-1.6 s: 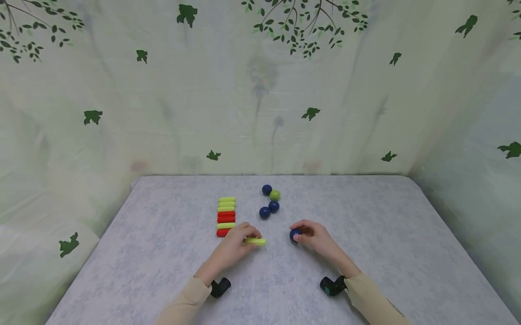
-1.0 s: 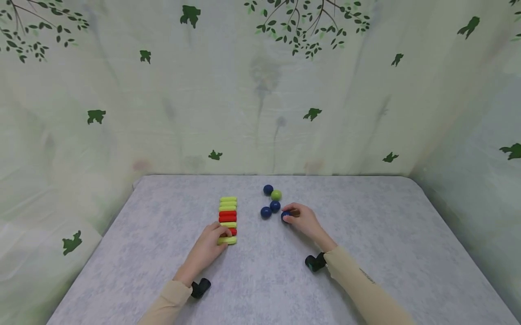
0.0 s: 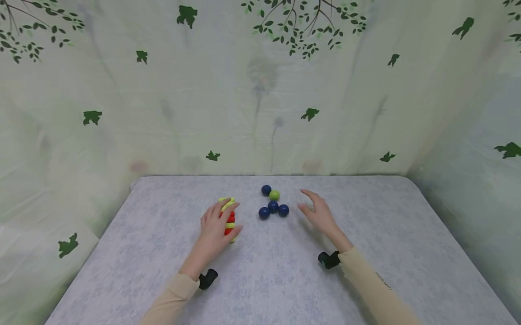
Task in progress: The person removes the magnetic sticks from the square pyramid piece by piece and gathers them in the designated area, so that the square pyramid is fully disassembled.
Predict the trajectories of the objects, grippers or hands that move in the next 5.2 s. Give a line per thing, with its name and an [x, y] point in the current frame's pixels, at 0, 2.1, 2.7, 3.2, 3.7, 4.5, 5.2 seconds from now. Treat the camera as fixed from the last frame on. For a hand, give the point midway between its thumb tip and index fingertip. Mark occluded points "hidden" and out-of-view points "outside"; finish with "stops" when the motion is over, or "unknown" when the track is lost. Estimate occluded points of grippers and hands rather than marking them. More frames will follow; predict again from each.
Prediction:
yellow-green magnetic stick: hidden hidden [226, 241] [247, 242] [281, 202] [260, 221] [303, 209]
yellow-green magnetic stick: [229, 226] [229, 226] [229, 226] hidden hidden [240, 240] [288, 229]
red magnetic stick: [228, 232] hidden [228, 232] [240, 221] [246, 205] [209, 226] [270, 216]
blue magnetic ball: [283, 210] [283, 210] [283, 210] [283, 210] [277, 213] [254, 233] [302, 225]
blue magnetic ball: [264, 213] [264, 213] [264, 213] [264, 213] [253, 213] [216, 239] [273, 232]

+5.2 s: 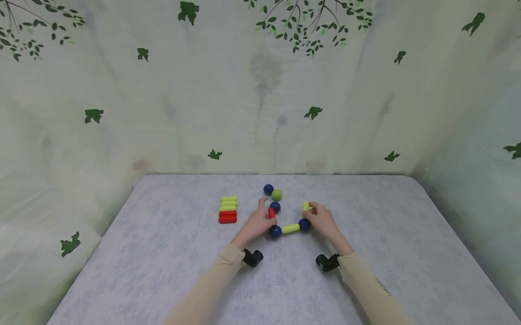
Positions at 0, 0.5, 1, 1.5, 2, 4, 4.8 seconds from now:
yellow-green magnetic stick: [306, 209] [294, 200] [285, 197] [243, 227] [271, 232] [284, 227] [284, 227]
yellow-green magnetic stick: [291, 229] [291, 222] [281, 216] [225, 247] [257, 250] [269, 242] [269, 242]
red magnetic stick: [272, 216] [278, 214] [263, 208] [210, 231] [240, 233] [253, 231] [253, 231]
red magnetic stick: [228, 220] [228, 220] [228, 220] [228, 220] [256, 221] [270, 213] [270, 213]
bunch of yellow-green and red magnetic sticks: [229, 207] [229, 207] [229, 207] [229, 207] [229, 207] [257, 211] [260, 210]
blue magnetic ball: [304, 225] [302, 213] [291, 209] [241, 244] [273, 248] [285, 242] [285, 242]
blue magnetic ball: [275, 232] [279, 230] [270, 225] [209, 250] [241, 251] [253, 242] [253, 242]
blue magnetic ball: [275, 207] [282, 203] [262, 199] [210, 220] [241, 221] hidden hidden
blue magnetic ball: [269, 190] [269, 190] [269, 190] [269, 190] [269, 190] [282, 199] [281, 201]
green magnetic ball: [277, 195] [277, 195] [281, 189] [242, 217] [268, 219] [279, 214] [279, 214]
left hand: [263, 209] [276, 206] [259, 203] [207, 222] [237, 225] [253, 208] [258, 209]
right hand: [296, 208] [287, 195] [277, 193] [238, 219] [262, 222] [260, 197] [265, 202]

